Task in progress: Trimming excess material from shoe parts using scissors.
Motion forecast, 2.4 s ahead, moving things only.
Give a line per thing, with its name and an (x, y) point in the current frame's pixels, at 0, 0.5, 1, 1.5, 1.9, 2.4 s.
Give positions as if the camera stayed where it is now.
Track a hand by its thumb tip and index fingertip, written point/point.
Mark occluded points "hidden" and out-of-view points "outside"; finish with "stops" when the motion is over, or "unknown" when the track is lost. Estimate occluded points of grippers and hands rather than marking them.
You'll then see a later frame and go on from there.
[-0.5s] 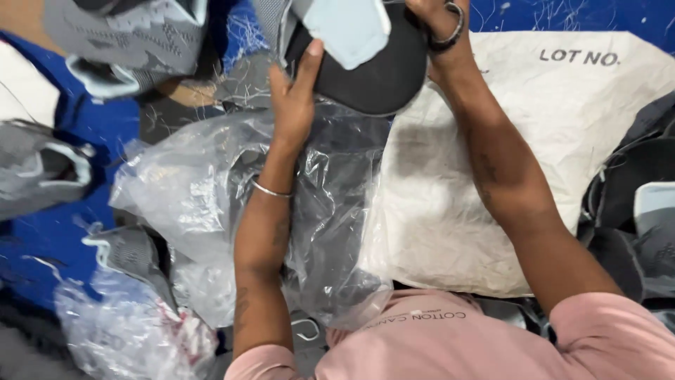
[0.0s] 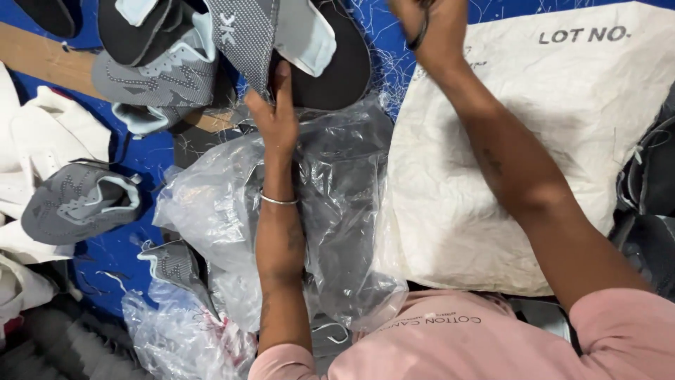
grey knit shoe upper with black lining and light blue tongue: (293, 44) (285, 57) (282, 71) (305, 76) (304, 88) (267, 91)
black-handled scissors: (420, 21) (409, 14) (361, 33) (412, 27) (367, 53) (320, 61)
left hand: (285, 66)/(285, 80) (256, 86)/(241, 60) (241, 85)/(241, 61) (260, 87)/(256, 63) (223, 81)/(207, 38) (250, 90)/(242, 67)
right hand: outside/(400, 6) outside/(397, 6) (355, 50)/(355, 5) (377, 10)/(381, 21) (341, 68)/(317, 45) (319, 103)/(325, 55)

